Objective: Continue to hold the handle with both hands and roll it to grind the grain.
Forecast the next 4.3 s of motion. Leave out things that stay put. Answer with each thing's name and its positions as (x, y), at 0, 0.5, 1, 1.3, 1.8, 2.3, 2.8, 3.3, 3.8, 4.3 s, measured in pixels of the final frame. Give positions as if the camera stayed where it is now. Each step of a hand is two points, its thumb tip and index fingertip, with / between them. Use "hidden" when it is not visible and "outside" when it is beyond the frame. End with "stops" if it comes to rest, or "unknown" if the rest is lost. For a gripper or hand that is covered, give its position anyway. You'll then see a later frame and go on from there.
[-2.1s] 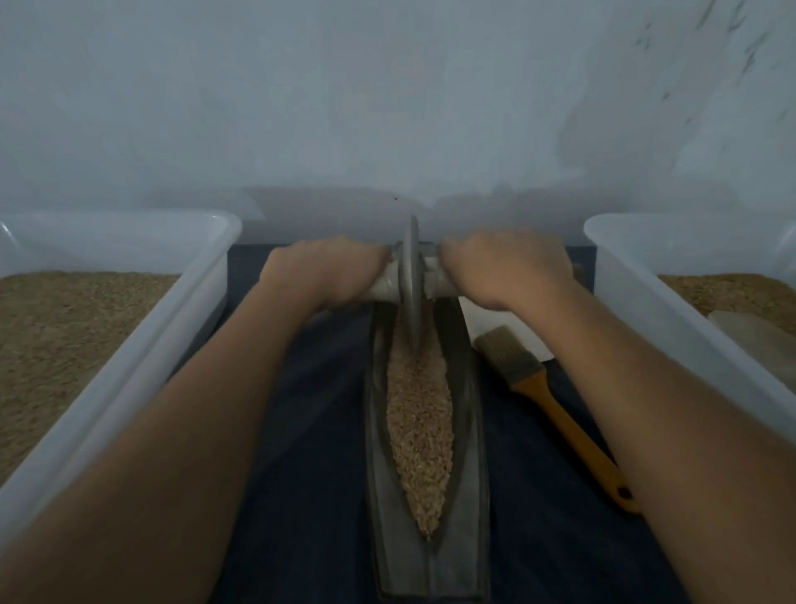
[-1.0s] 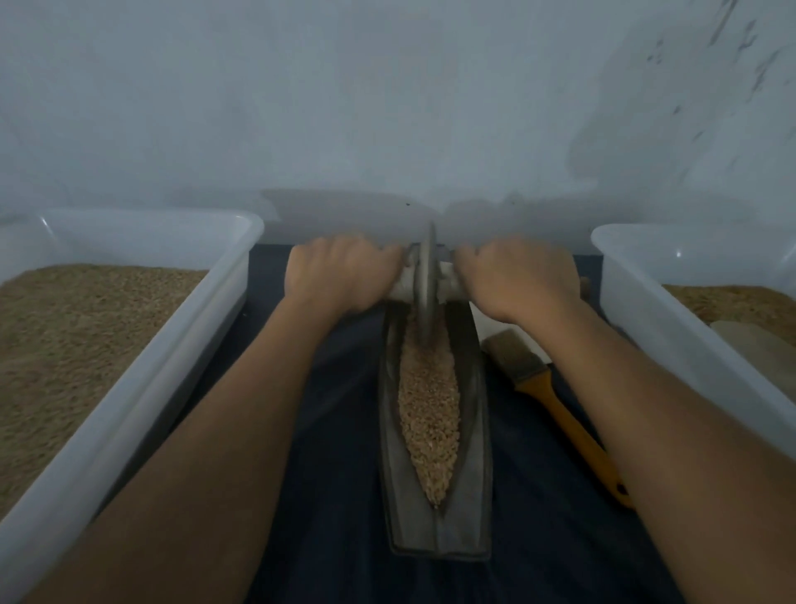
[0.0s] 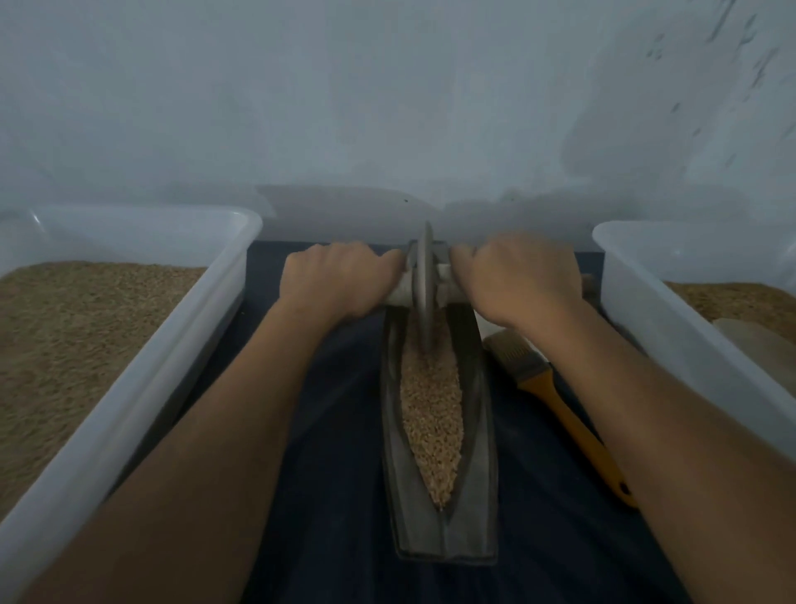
metal grinding wheel with handle: (427, 285) (443, 371) (434, 288) (426, 334) (424, 290) (447, 348) (423, 281) (431, 360) (434, 279) (434, 364)
left hand: (389, 267)/(368, 269) (377, 342)/(350, 390) (389, 262)/(372, 267) (367, 327)/(353, 339) (377, 271)/(371, 274) (369, 329)/(355, 353) (382, 262)/(367, 269) (364, 336)/(349, 377) (396, 258)/(374, 285) (365, 337)/(349, 378)
right hand: (473, 243)/(485, 276) (509, 335)/(517, 385) (480, 252)/(491, 285) (481, 283)/(497, 339) (468, 242)/(488, 281) (500, 309)/(503, 361) (473, 234)/(487, 271) (493, 314)/(504, 357) (476, 257)/(485, 276) (495, 320)/(511, 363)

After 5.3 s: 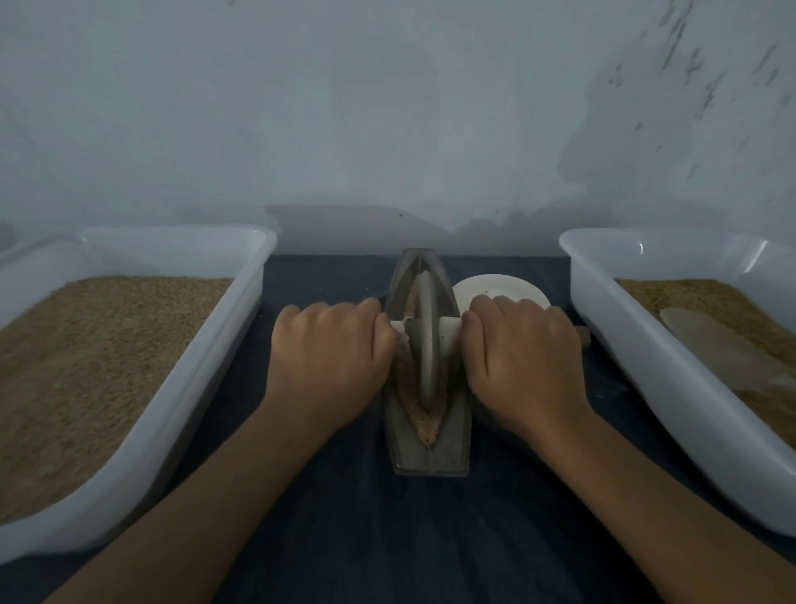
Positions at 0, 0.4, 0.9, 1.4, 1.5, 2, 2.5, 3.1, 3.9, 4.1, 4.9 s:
metal grinding wheel with handle: (428, 339) (417, 276) (431, 339) (422, 278) (417, 294) (429, 330) (416, 299) (425, 300) (424, 330) (422, 297) (426, 336)
left hand: (372, 320)/(358, 352) (387, 265)/(368, 268) (375, 317)/(359, 352) (381, 272)/(370, 271) (384, 280)/(366, 283) (375, 319)/(358, 341) (378, 288)/(366, 294) (386, 276)/(369, 287) (375, 308)/(364, 336) (383, 278)/(368, 292) (375, 314)/(366, 341)
right hand: (477, 309)/(488, 346) (448, 239)/(468, 275) (482, 308)/(492, 345) (464, 249)/(474, 270) (459, 253)/(476, 291) (473, 297)/(486, 331) (459, 262)/(474, 294) (464, 261)/(478, 301) (468, 301)/(480, 331) (457, 260)/(478, 296) (469, 308)/(483, 336)

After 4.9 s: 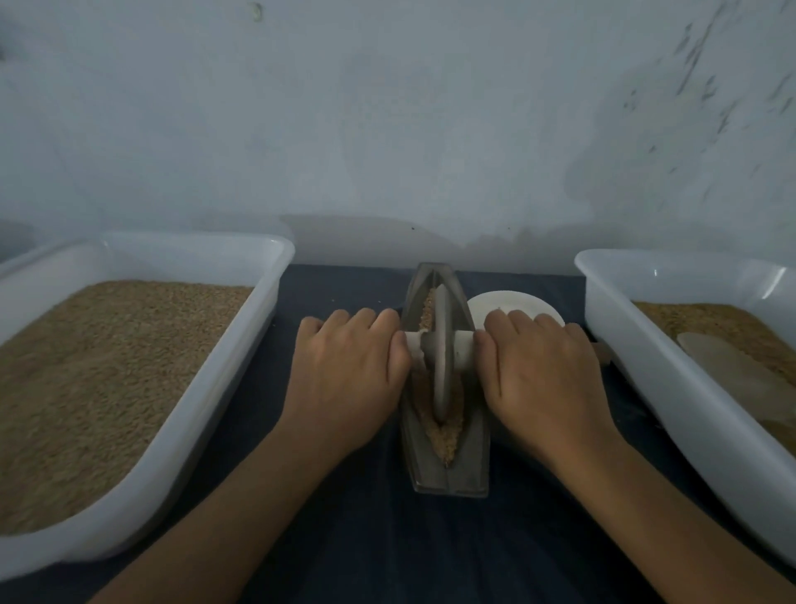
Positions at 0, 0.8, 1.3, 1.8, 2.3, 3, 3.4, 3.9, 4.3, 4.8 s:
metal grinding wheel with handle: (443, 351) (444, 346) (441, 299) (444, 347) (440, 297) (439, 340) (434, 290) (444, 342) (435, 293) (446, 350)
left hand: (393, 328)/(383, 354) (393, 322)/(381, 349) (406, 267)/(385, 289) (392, 325)/(380, 353) (402, 278)/(387, 288) (394, 319)/(376, 346) (395, 285)/(391, 287) (397, 321)/(382, 351) (395, 280)/(391, 283) (396, 328)/(382, 356)
right hand: (487, 326)/(499, 354) (490, 321)/(497, 352) (473, 270)/(491, 304) (486, 319)/(497, 353) (474, 268)/(489, 298) (480, 305)/(493, 346) (473, 273)/(474, 282) (492, 313)/(500, 353) (470, 264)/(483, 294) (489, 321)/(498, 355)

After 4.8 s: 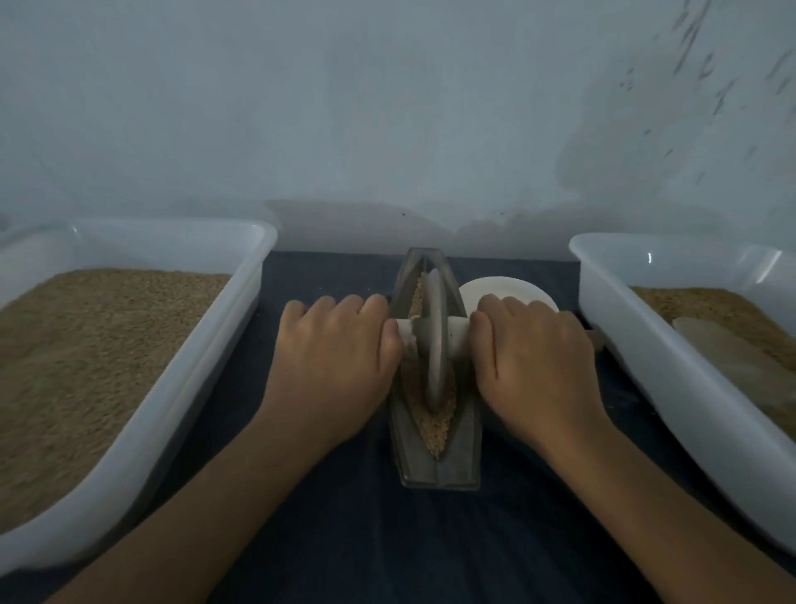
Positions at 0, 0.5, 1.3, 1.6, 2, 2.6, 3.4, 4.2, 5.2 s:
metal grinding wheel with handle: (437, 339) (432, 278) (430, 311) (428, 280) (443, 342) (421, 279) (426, 286) (427, 325) (425, 334)
left hand: (383, 316)/(369, 346) (400, 256)/(385, 262) (391, 294)/(373, 310) (390, 266)/(376, 270) (391, 318)/(369, 348) (389, 274)/(380, 276) (393, 270)/(381, 271) (379, 307)/(362, 330) (375, 318)/(364, 344)
right hand: (482, 308)/(491, 344) (469, 252)/(480, 279) (476, 279)/(491, 325) (464, 250)/(473, 276) (489, 311)/(496, 349) (457, 248)/(471, 272) (460, 254)/(476, 282) (475, 289)/(493, 333) (469, 300)/(482, 335)

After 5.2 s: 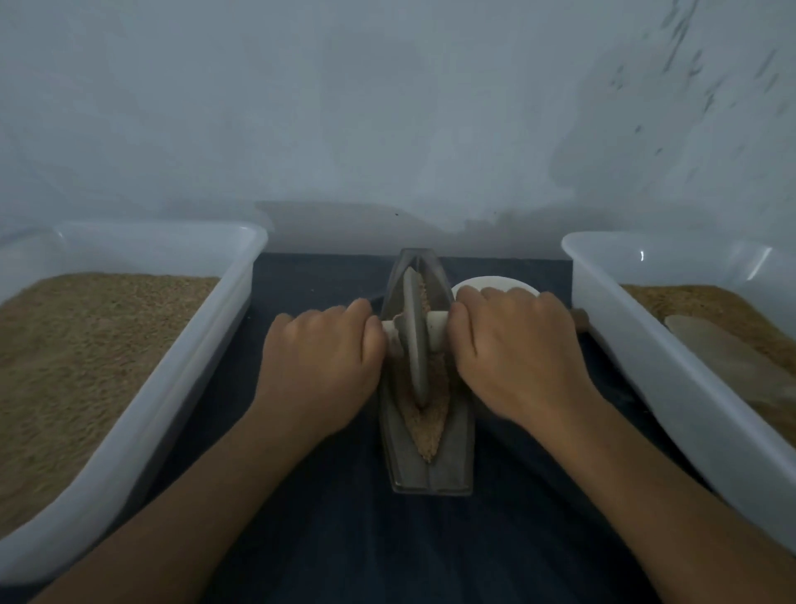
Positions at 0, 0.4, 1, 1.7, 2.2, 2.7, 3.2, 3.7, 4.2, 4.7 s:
metal grinding wheel with handle: (415, 335) (408, 279) (428, 331) (429, 344) (416, 283) (429, 342) (416, 307) (426, 320) (418, 318) (422, 299)
left hand: (366, 320)/(354, 347) (372, 271)/(366, 278) (378, 318)/(363, 340) (382, 320)/(359, 351) (383, 262)/(367, 277) (380, 317)/(357, 355) (370, 292)/(358, 302) (369, 314)/(358, 330) (371, 308)/(356, 327) (373, 278)/(358, 286)
right hand: (459, 300)/(473, 336) (443, 237)/(463, 270) (460, 295)/(461, 321) (462, 308)/(483, 352) (453, 249)/(468, 282) (466, 322)/(485, 352) (454, 277)/(472, 314) (457, 290)/(474, 325) (454, 284)/(469, 321) (460, 270)/(477, 301)

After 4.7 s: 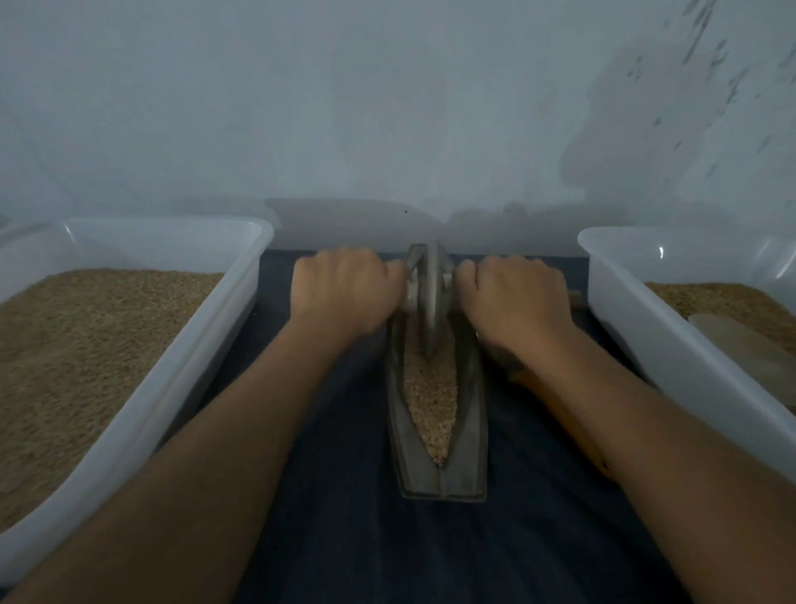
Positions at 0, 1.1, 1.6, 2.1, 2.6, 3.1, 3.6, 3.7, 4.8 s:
metal grinding wheel with handle: (432, 296) (433, 280) (438, 332) (436, 309) (436, 304) (437, 339) (429, 280) (427, 290) (437, 337)
left hand: (382, 274)/(366, 283) (393, 246)/(378, 255) (378, 313)/(355, 341) (379, 290)/(365, 307) (384, 282)/(368, 296) (380, 315)/(364, 344) (383, 253)/(372, 265) (383, 277)/(373, 284) (377, 312)/(365, 340)
right hand: (472, 266)/(489, 299) (478, 254)/(482, 269) (480, 302)/(495, 341) (476, 281)/(488, 319) (475, 271)/(490, 307) (481, 313)/(494, 343) (467, 246)/(481, 279) (471, 255)/(482, 291) (480, 309)/(491, 340)

